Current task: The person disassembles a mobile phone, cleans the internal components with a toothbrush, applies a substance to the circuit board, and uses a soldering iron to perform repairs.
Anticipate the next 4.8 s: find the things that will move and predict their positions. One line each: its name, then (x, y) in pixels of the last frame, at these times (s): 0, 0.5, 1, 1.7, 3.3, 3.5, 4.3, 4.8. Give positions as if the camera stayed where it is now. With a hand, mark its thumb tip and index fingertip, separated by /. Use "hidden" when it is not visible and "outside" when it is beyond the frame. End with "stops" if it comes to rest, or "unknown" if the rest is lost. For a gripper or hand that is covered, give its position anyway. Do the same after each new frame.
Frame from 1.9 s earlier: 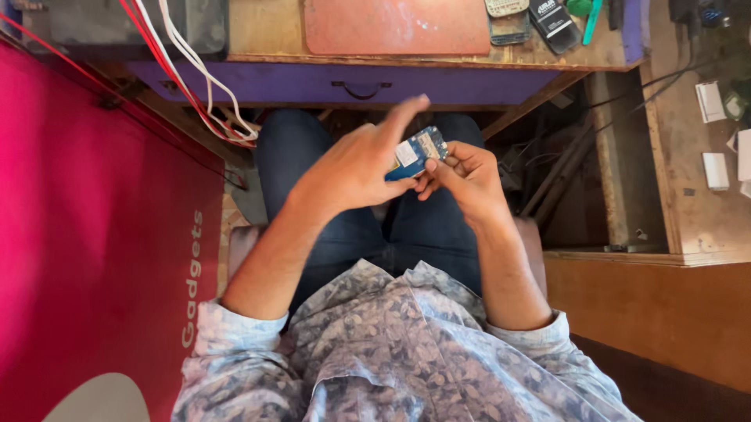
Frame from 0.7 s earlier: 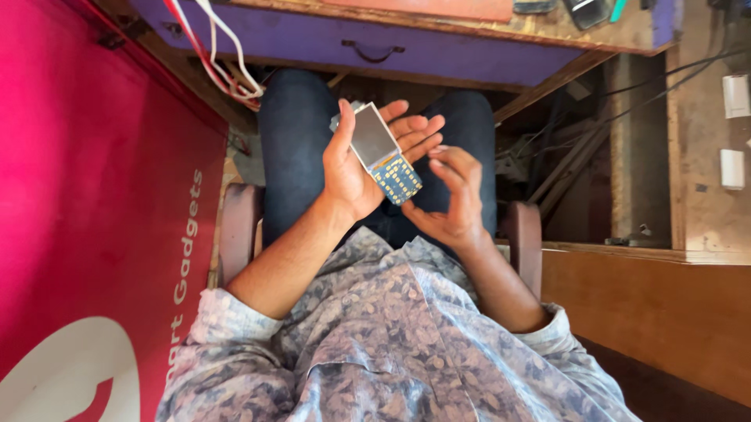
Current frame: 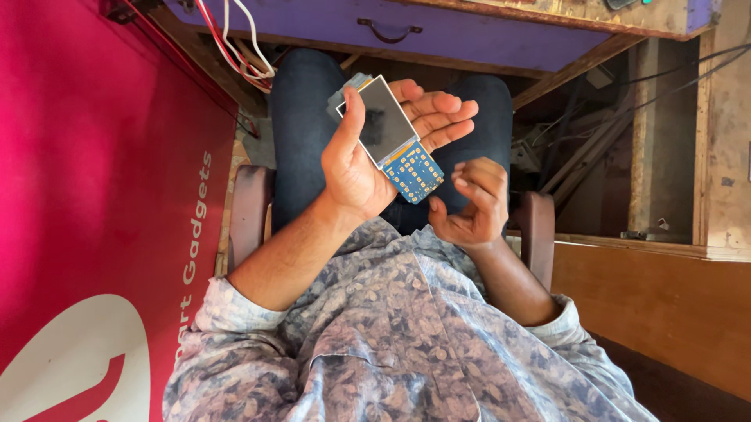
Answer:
blue phone circuit board with screen: (388, 137) (384, 148) (387, 154) (361, 157) outside outside outside outside
grimy squeeze bottle with nozzle: hidden hidden hidden hidden hidden hidden (572, 4) (624, 35)
left hand: (342, 91)/(417, 101) (356, 109)/(396, 132) (358, 117)/(389, 132) (311, 143)/(367, 143) outside outside outside outside
right hand: (432, 191)/(461, 180) (411, 199)/(422, 179) (402, 213)/(425, 215) (421, 188)/(423, 190) unknown

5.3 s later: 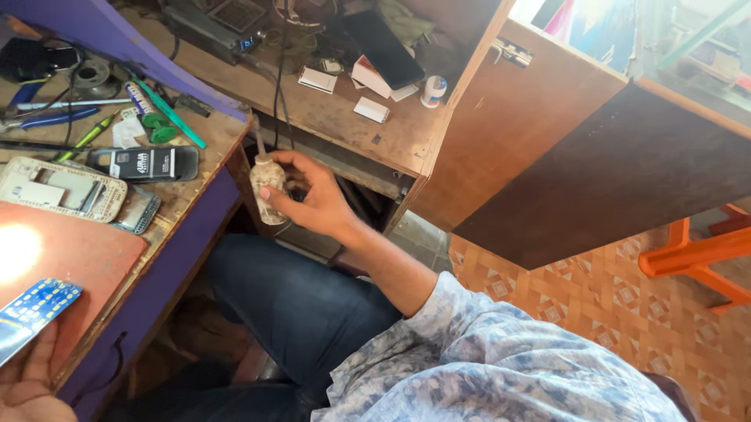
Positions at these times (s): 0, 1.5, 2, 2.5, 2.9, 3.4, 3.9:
blue phone circuit board with screen: (18, 326) outside outside outside outside outside outside
green toothbrush: (168, 111) (168, 111) (168, 111) (168, 111) (168, 111) (141, 131) (45, 268)
grimy squeeze bottle with nozzle: (269, 188) (171, 99) (161, 96) (140, 79) hidden hidden hidden
left hand: (11, 345)/(27, 325) outside outside outside outside outside outside
right hand: (264, 196)/(265, 160) (162, 102)/(175, 75) (152, 109)/(161, 66) (130, 97)/(141, 53) (168, 103)/(182, 98) (155, 149)/(153, 128) (108, 269)/(80, 249)

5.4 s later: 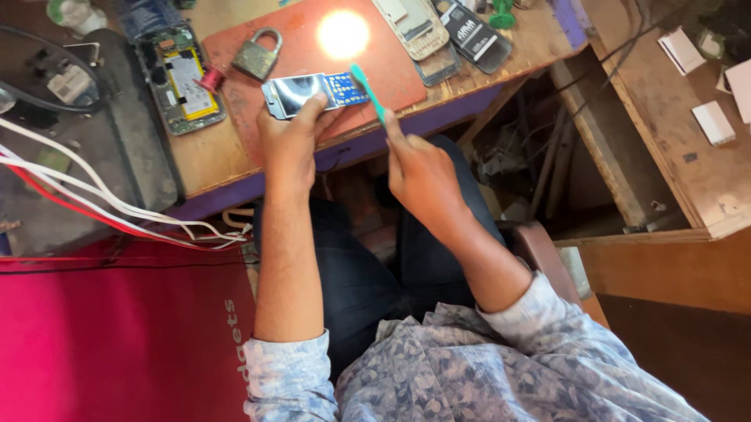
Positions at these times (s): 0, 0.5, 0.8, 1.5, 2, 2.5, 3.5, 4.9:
blue phone circuit board with screen: (315, 94) (316, 92) (316, 94) (300, 93) (303, 104) (298, 106) (309, 98) (309, 88)
green toothbrush: (374, 101) (378, 101) (371, 100) (371, 113) (394, 116) (489, 35) (489, 35) (448, 98)
left hand: (320, 93)/(314, 83) (324, 97)/(317, 86) (323, 94)/(315, 85) (311, 97)/(282, 78) (313, 115)/(289, 97) (310, 113)/(269, 84) (318, 103)/(295, 76) (316, 94)/(275, 63)
right hand: (387, 148)/(382, 108) (397, 159)/(390, 119) (391, 154)/(383, 114) (389, 158)/(380, 114) (394, 171)/(384, 118) (439, 142)/(440, 114) (400, 85)/(401, 46) (413, 147)/(400, 103)

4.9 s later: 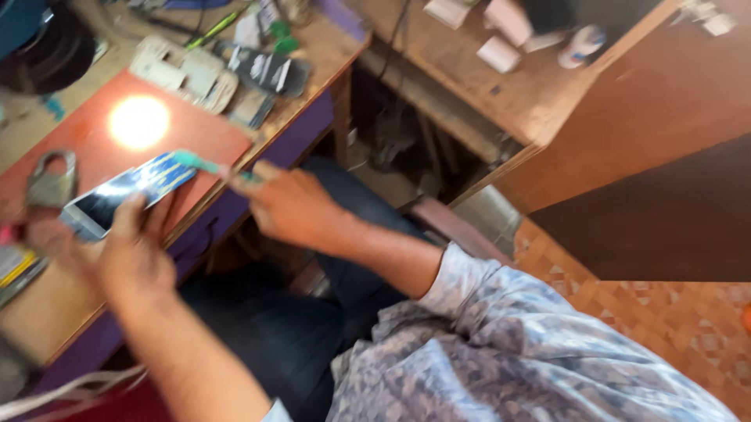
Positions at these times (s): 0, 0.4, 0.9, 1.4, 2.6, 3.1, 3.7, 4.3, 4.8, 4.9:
blue phone circuit board with screen: (128, 192) (129, 205) (130, 203) (133, 202) (130, 202) (129, 202) (192, 274) (249, 303) (259, 323) (261, 332)
green toothbrush: (214, 170) (126, 224) (111, 250) (139, 234) (147, 198) (148, 154) (145, 193) stops
left hand: (136, 196)/(77, 185) (138, 203)/(122, 194) (134, 202)/(121, 195) (136, 200)/(123, 196) (136, 200)/(124, 194) (136, 203)/(121, 198) (194, 292)/(173, 275) (237, 341)/(218, 291) (247, 378)/(253, 310) (254, 388)/(257, 315)
right hand: (259, 201)/(222, 169) (231, 219)/(194, 193) (225, 228)/(182, 203) (238, 228)/(205, 201) (227, 204)/(190, 176) (212, 176)/(186, 146) (230, 198)/(232, 206) (292, 312)/(278, 278) (313, 327)/(312, 300) (315, 334)/(313, 307)

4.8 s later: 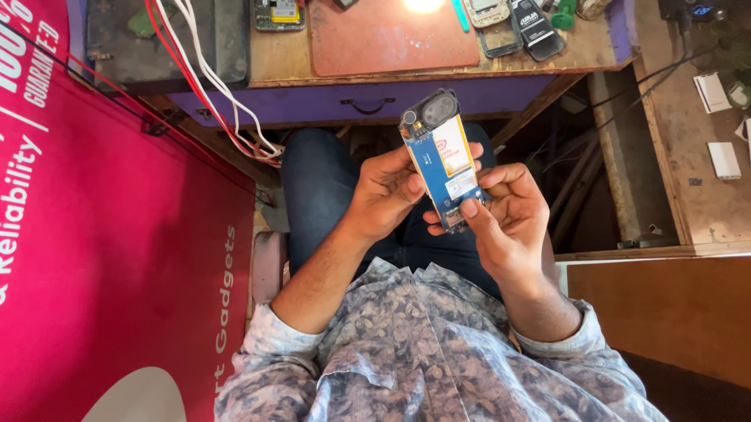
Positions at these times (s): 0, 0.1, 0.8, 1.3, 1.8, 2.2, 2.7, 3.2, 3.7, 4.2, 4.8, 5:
blue phone circuit board with screen: (442, 161) (439, 168) (413, 172) (410, 172) (420, 180) (422, 187) (429, 188) (429, 193) (434, 196) (436, 209) (441, 219) (436, 212)
left hand: (416, 184)/(448, 148) (416, 195)/(447, 154) (385, 190)/(425, 160) (371, 193)/(423, 155) (375, 209)/(428, 170) (377, 217)/(428, 178) (383, 219)/(434, 178) (385, 239)/(435, 178) (399, 245)/(438, 184) (404, 255)/(438, 198) (410, 271)/(440, 223) (407, 267)/(436, 209)
right hand: (470, 199)/(482, 183) (468, 204)/(481, 187) (466, 228)/(467, 201) (464, 248)/(482, 224) (464, 257)/(483, 249) (454, 270)/(480, 253) (459, 264)/(484, 253) (459, 268)/(484, 257) (457, 279)/(484, 264) (486, 282)/(497, 264) (496, 267)/(497, 260) (488, 269)/(491, 264)

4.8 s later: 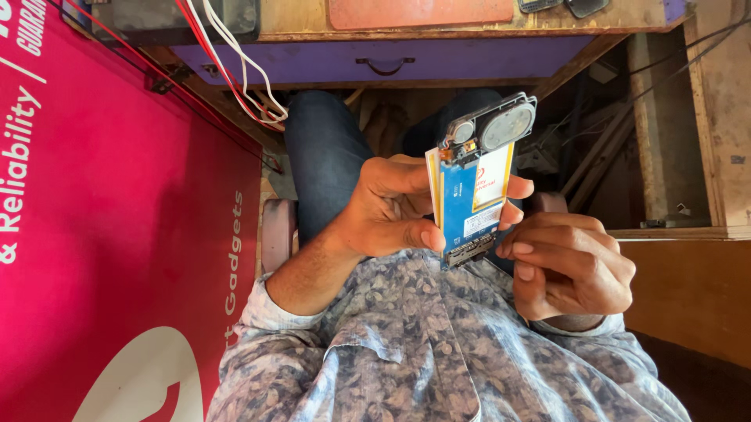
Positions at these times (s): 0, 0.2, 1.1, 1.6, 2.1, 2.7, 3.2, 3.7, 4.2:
blue phone circuit board with screen: (478, 186) (474, 178) (460, 159) (463, 166) (489, 196) (493, 194) (487, 177) (509, 173) (533, 191)
left hand: (437, 241)/(477, 191) (434, 236)/(474, 175) (418, 210)/(461, 142) (420, 217)/(463, 150) (431, 262)/(482, 192) (434, 262)/(482, 194) (455, 246)/(479, 146) (477, 247)/(490, 157) (490, 249)/(499, 166)
right hand: (527, 245)/(528, 238) (518, 246)/(521, 242) (480, 254)/(512, 245) (476, 253)/(509, 247) (479, 261)/(509, 249) (482, 266)/(514, 253) (467, 284)/(506, 278) (461, 270)/(484, 262) (457, 261)/(478, 253)

